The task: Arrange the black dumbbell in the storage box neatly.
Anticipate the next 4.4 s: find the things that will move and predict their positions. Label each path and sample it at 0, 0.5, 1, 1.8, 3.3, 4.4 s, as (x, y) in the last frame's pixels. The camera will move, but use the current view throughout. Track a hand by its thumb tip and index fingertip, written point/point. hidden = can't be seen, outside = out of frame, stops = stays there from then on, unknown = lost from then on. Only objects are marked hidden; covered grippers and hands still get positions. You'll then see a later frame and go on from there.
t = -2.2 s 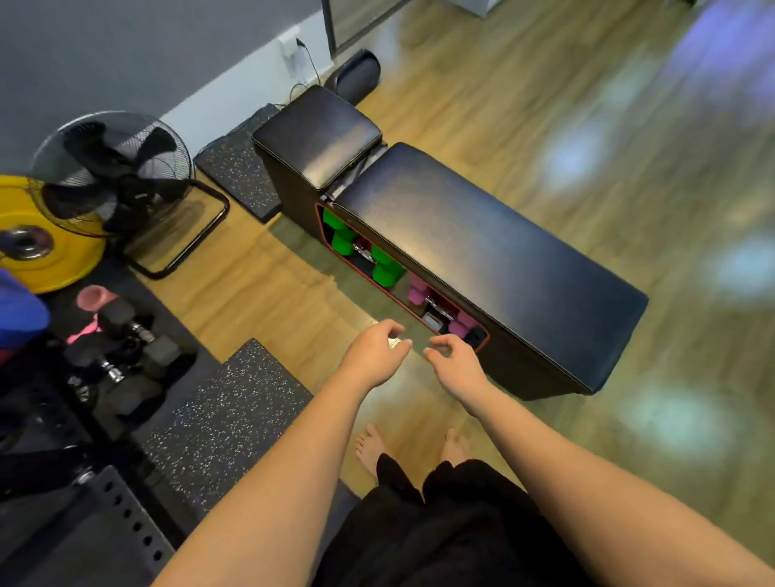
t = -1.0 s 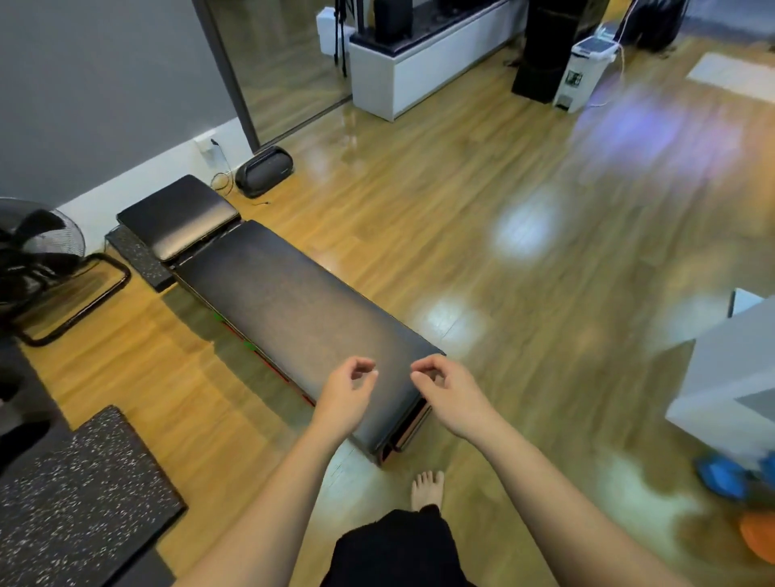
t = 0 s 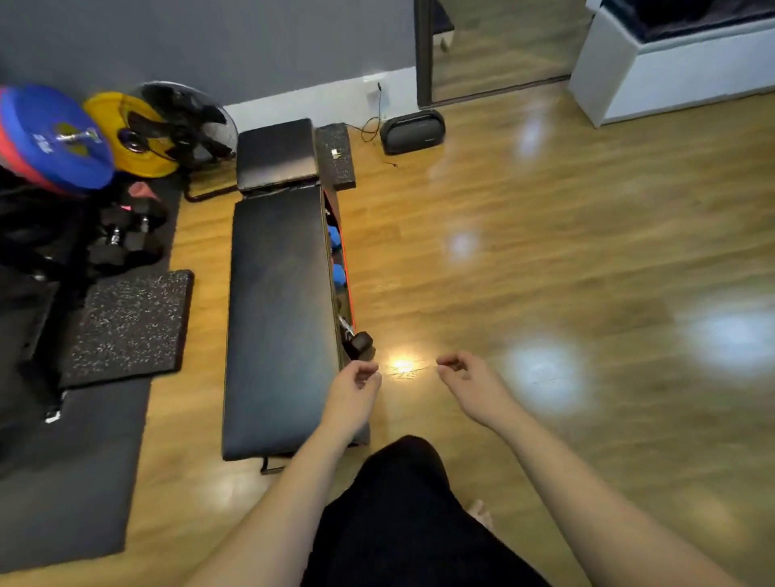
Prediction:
left hand: (378, 374)/(380, 369) (404, 278)/(405, 274) (383, 230)/(383, 226) (352, 282)/(350, 279) (353, 349)/(336, 355) (340, 333)/(333, 357)
right hand: (438, 367)/(435, 366) (451, 265)/(447, 268) (410, 202)/(409, 206) (361, 268)/(362, 272) (348, 334)/(343, 338) (339, 319)/(332, 299)

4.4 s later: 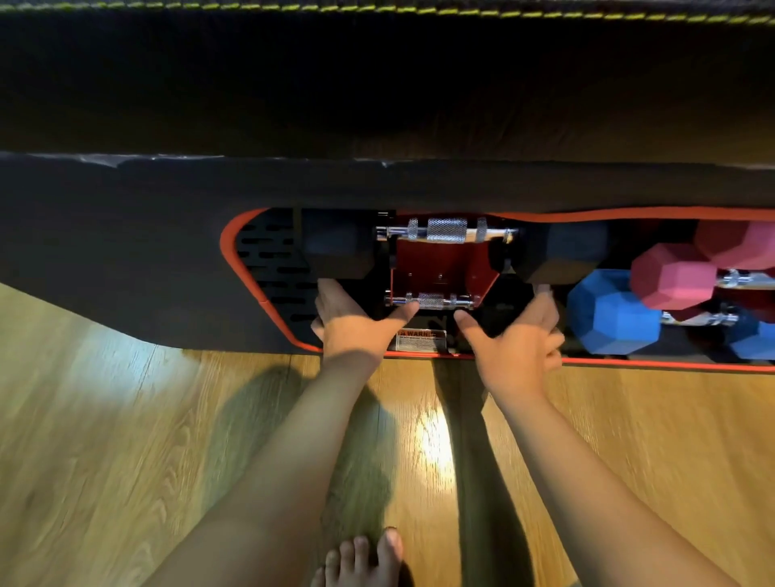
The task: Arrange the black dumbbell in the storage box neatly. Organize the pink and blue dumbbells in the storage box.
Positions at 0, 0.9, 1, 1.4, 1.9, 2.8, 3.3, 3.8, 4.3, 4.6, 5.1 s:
large pink hex dumbbell: (741, 243) (741, 243) (741, 243) (741, 243) (741, 243) (741, 243) outside outside outside stops
left hand: (414, 304)/(345, 274) (406, 247)/(306, 203) (405, 246)/(303, 201) (403, 302)/(304, 260) (404, 316)/(350, 264) (760, 339)/(737, 255) outside/(719, 297) outside/(739, 289) (727, 299)/(678, 315) (716, 297)/(625, 273) (687, 346)/(607, 278)
right hand: (458, 306)/(534, 298) (488, 255)/(600, 205) (488, 253)/(602, 208) (489, 317)/(581, 292) (456, 314)/(516, 291) outside outside outside (764, 296)/outside outside (741, 344)/outside

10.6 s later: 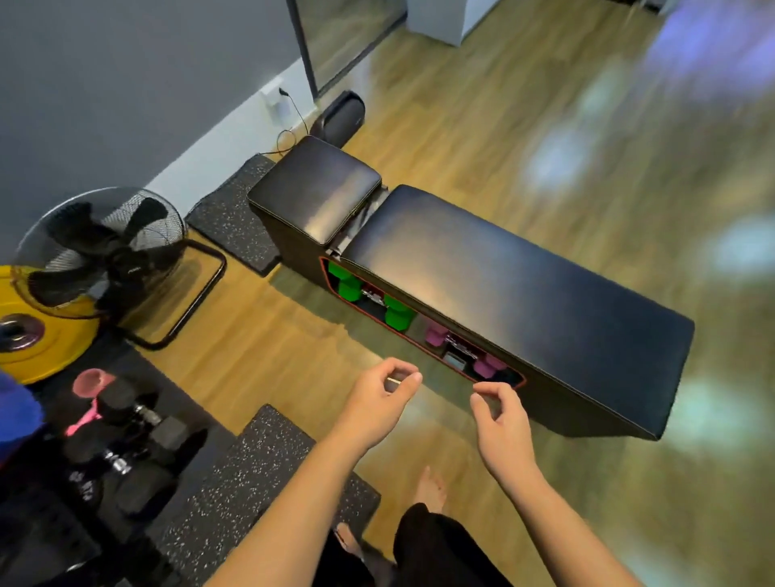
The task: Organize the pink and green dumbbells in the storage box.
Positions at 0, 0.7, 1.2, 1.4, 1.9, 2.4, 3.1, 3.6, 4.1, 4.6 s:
large purple-pink hex dumbbell: (466, 346) (463, 348) (480, 332) stops
left hand: (420, 374)/(420, 375) (458, 341)/(434, 329) (459, 334)/(431, 310) (459, 332)/(436, 310) (460, 333)/(436, 308) (456, 341)/(428, 310) (449, 347)/(437, 327) (450, 345)/(441, 332) (449, 346)/(439, 329) (442, 346)/(443, 335)
right hand: (473, 396)/(470, 388) (469, 358)/(494, 365) (482, 351)/(515, 355) (481, 350)/(517, 359) (482, 349)/(517, 358) (478, 355)/(517, 373) (471, 364)/(497, 363) (470, 364)/(496, 365) (471, 363)/(496, 363) (463, 355)/(497, 369)

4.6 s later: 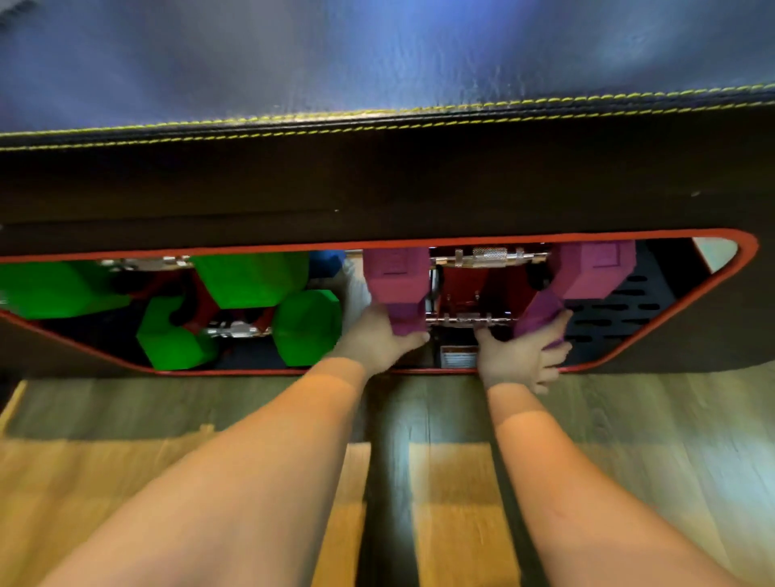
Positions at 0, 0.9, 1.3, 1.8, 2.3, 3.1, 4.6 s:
large green hex dumbbell: (148, 265) (152, 261) (180, 257) (192, 257) (192, 257) (192, 257) (180, 261)
small green hex dumbbell: (237, 329) (237, 329) (237, 329) (237, 329) (238, 332) (241, 332) (202, 330)
left hand: (428, 335)/(416, 314) (86, 295)/(44, 294) (138, 280)/outside (129, 309)/(16, 297) (222, 344)/(153, 308) (224, 347)/(158, 308) (145, 291)/(35, 298)
right hand: (478, 329)/(564, 313) (188, 301)/(274, 241) (209, 287)/(285, 236) (262, 292)/(316, 263) (258, 359)/(291, 302) (271, 340)/(298, 312) (255, 309)/(309, 254)

